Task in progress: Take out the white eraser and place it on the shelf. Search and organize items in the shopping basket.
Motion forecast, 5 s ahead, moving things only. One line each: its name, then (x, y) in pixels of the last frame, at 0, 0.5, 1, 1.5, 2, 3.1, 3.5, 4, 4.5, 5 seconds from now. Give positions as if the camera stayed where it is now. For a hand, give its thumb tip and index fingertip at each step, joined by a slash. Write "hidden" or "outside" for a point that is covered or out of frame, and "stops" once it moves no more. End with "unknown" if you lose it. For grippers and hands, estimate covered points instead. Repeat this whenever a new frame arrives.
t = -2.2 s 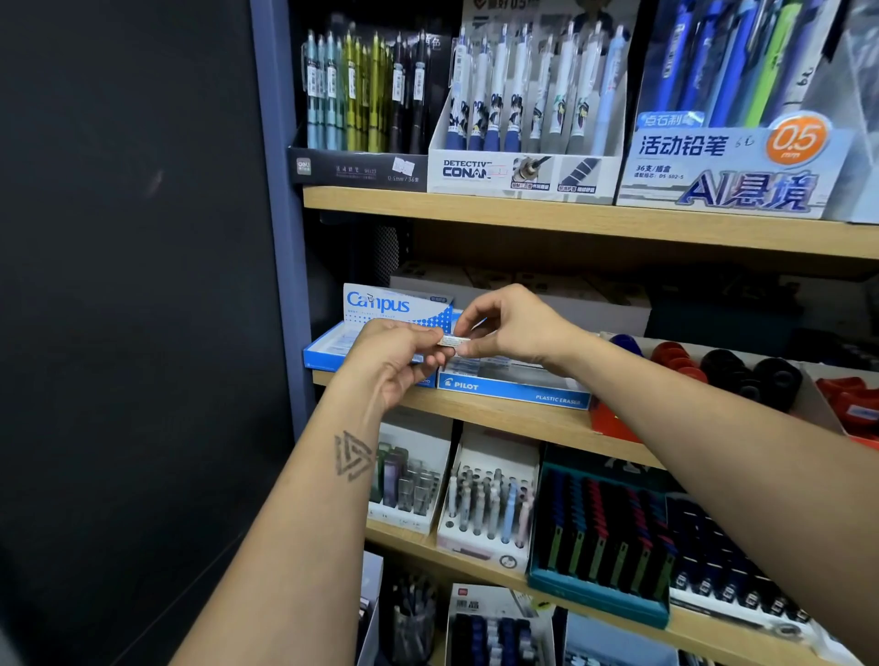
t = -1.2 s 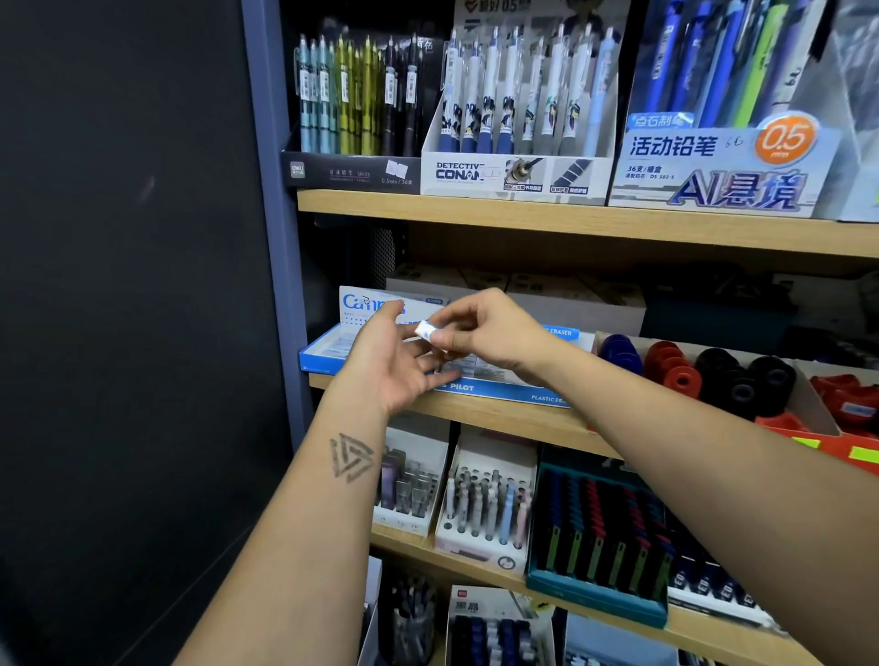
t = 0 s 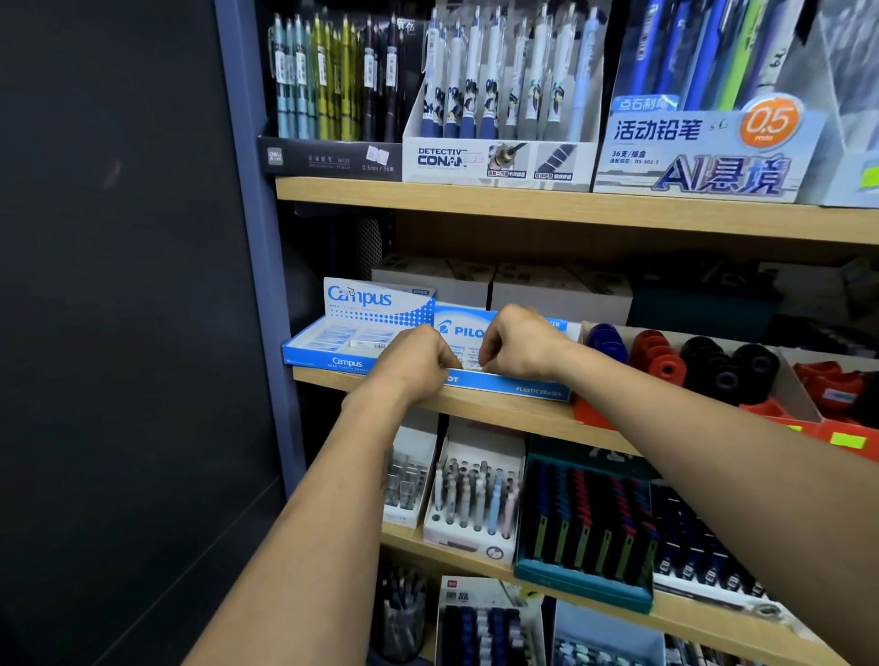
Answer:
left hand: (435, 368)/(459, 365) (450, 363)/(470, 348) (616, 647)/(621, 660) outside outside outside outside outside outside outside
right hand: (484, 363)/(482, 362) (503, 353)/(480, 341) (665, 653)/(639, 643) outside outside outside outside outside outside outside

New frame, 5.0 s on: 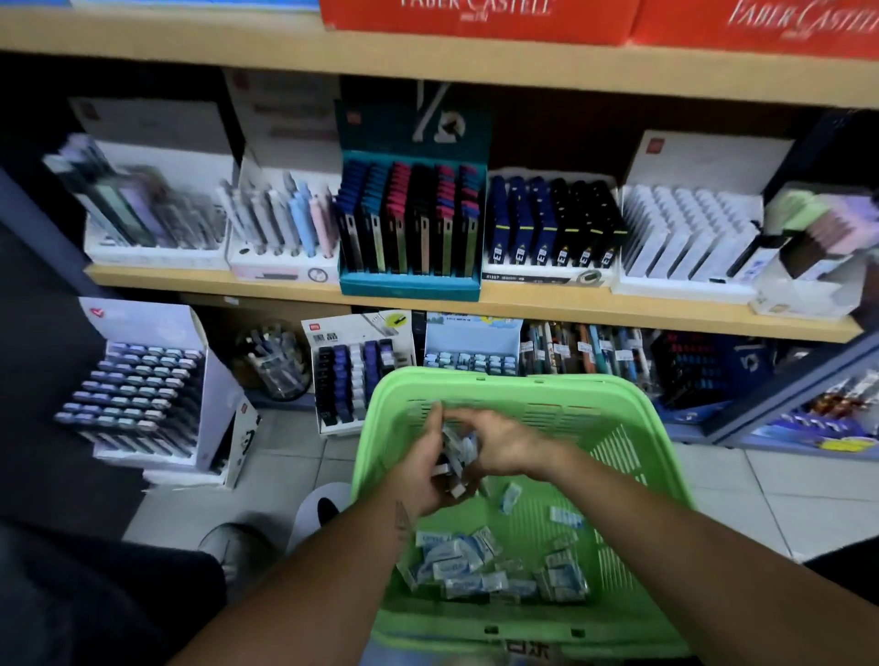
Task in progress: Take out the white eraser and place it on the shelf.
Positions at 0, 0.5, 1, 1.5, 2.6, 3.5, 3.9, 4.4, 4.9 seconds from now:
handful of small white erasers: (456, 457) (384, 345) (78, 75) outside outside outside outside outside outside
white eraser in Campus sleeve: hidden (416, 319) outside outside hidden hidden hidden hidden hidden
left hand: (450, 404)/(484, 443) (391, 273)/(410, 317) outside/(152, 32) outside outside outside outside outside outside
right hand: (464, 475)/(436, 413) (420, 366)/(393, 290) (108, 30)/outside outside outside outside outside outside outside

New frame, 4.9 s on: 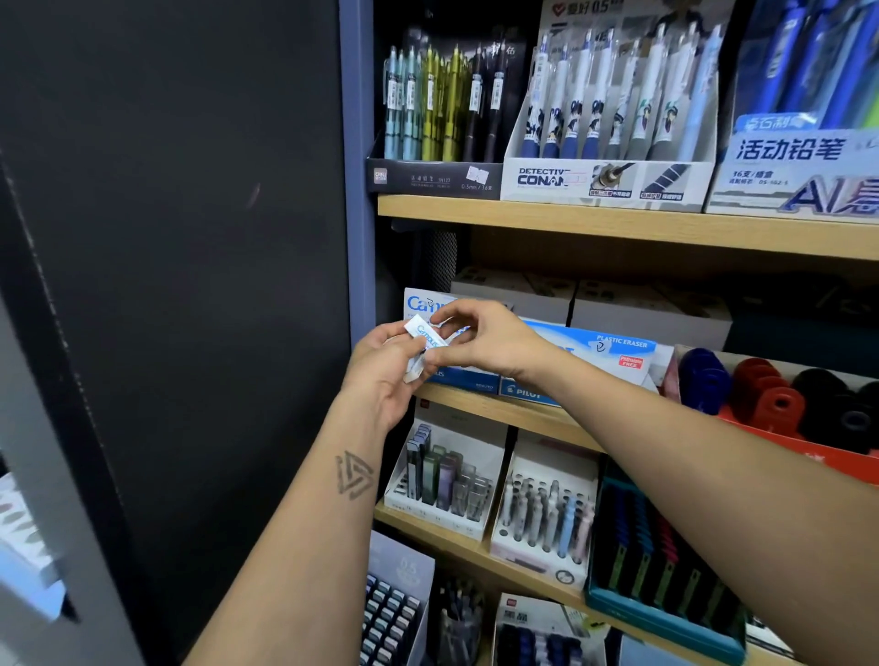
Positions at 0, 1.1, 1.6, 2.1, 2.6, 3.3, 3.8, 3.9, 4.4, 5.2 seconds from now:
handful of small white erasers: (416, 363) (392, 357) (417, 354) (437, 347) hidden hidden hidden hidden hidden hidden
white eraser in Campus sleeve: (426, 332) (434, 356) hidden hidden hidden hidden hidden hidden hidden hidden
white eraser in Campus sleeve: hidden hidden hidden (445, 336) (483, 325) hidden hidden hidden hidden hidden
white eraser in Pilot sleeve: hidden hidden hidden hidden hidden hidden (435, 331) (447, 328) (538, 329) hidden
left hand: (424, 341)/(421, 328) (385, 358)/(390, 337) (417, 350)/(405, 328) (440, 345)/(429, 315) (428, 354)/(413, 321) (437, 364)/(425, 335) (445, 349)/(430, 314) (455, 345)/(442, 308) (527, 330)/(527, 327) (513, 376)/(541, 374)
right hand: (428, 356)/(434, 331) (450, 359)/(446, 357) (466, 350)/(437, 347) (445, 345)/(452, 343) (492, 327)/(495, 322) (492, 331)/(483, 319) (474, 334)/(457, 322) (474, 346)/(455, 327) (538, 347)/(542, 332) (573, 382)/(570, 379)

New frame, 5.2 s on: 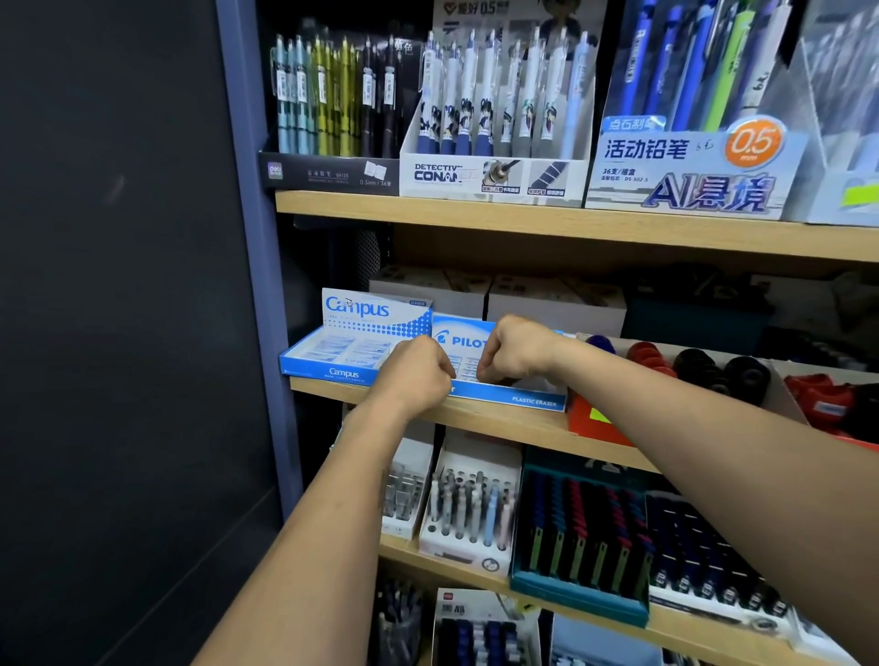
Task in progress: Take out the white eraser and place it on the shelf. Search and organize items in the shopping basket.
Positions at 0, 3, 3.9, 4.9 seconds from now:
handful of blue-and-white erasers: hidden outside (636, 665) (456, 385)
left hand: (425, 371)/(455, 368) outside (659, 656)/(654, 636) (469, 372)/(463, 364)
right hand: (486, 374)/(484, 371) outside outside/(630, 618) (477, 404)/(448, 345)

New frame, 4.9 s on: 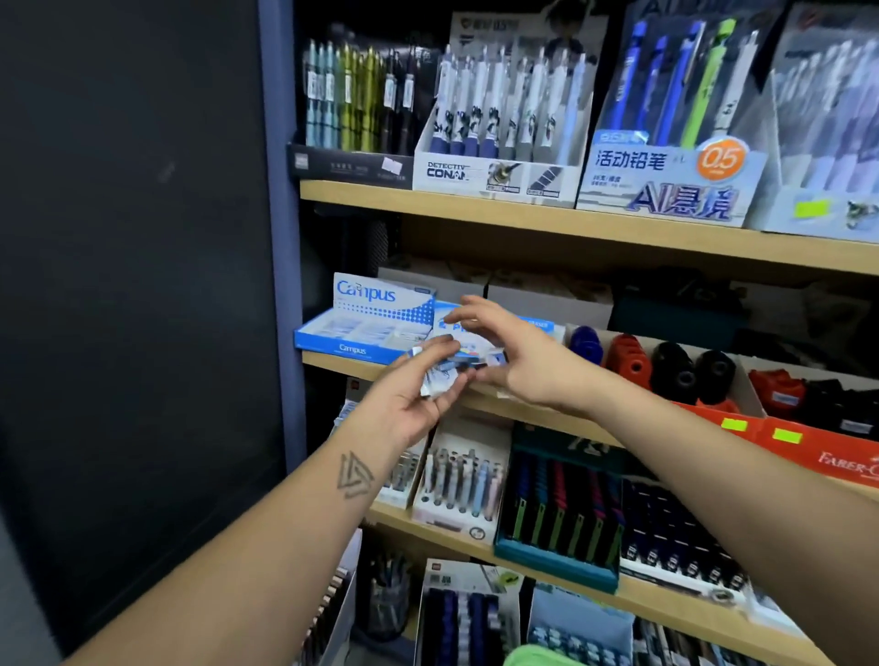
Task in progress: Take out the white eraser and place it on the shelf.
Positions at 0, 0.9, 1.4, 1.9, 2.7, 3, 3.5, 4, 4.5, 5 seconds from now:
handful of blue-and-white erasers: (453, 360) (343, 315) (339, 316) (342, 319) (371, 319) (381, 320) (386, 321) (394, 322) (406, 328) (414, 329)
white eraser in Pilot sleeve: hidden hidden hidden hidden (433, 298) (486, 338) (494, 359) hidden hidden hidden
white eraser in Pilot sleeve: hidden hidden hidden hidden hidden hidden hidden hidden (436, 320) (509, 351)
left hand: (465, 348)/(460, 343) (364, 299)/(352, 300) (360, 296)/(348, 299) (363, 301)/(353, 301) (388, 309)/(382, 302) (397, 310)/(390, 303) (403, 311)/(398, 304) (410, 315)/(404, 306) (436, 320)/(427, 311) (428, 326)/(430, 312)
right hand: (471, 377)/(448, 323) (404, 327)/(413, 306) (396, 327)/(412, 311) (410, 322)/(408, 315) (442, 307)/(427, 286) (489, 328)/(471, 330) (498, 352)/(492, 345) (498, 340)/(493, 333) (457, 335)/(444, 315) (508, 341)/(495, 341)

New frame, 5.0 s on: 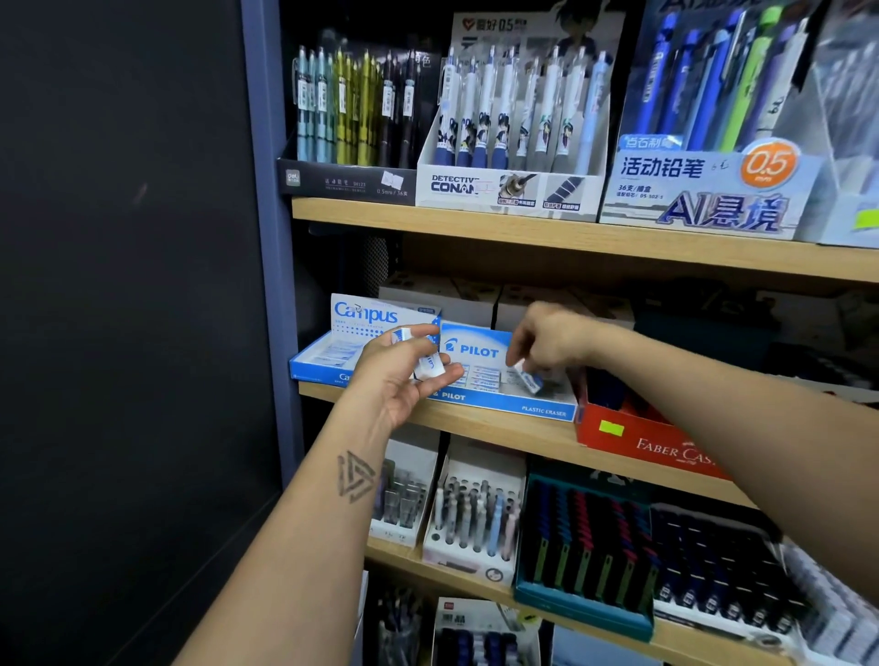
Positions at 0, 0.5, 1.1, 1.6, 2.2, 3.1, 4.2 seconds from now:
handful of blue-and-white erasers: (422, 357) (425, 356) (439, 361) (371, 344) (328, 354) (348, 347) (338, 356)
white eraser in Campus sleeve: hidden hidden hidden (408, 333) (404, 359) hidden hidden
left hand: (437, 353)/(439, 337) (437, 359)/(444, 335) (449, 363)/(460, 351) (397, 343)/(389, 333) (343, 343)/(343, 338) (383, 340)/(375, 335) (350, 354)/(355, 344)
right hand: (524, 366)/(511, 365) (519, 385)/(514, 374) (456, 347)/(451, 338) (421, 345)/(419, 327) (418, 367)/(420, 355) (392, 349)/(365, 326) (404, 369)/(414, 363)

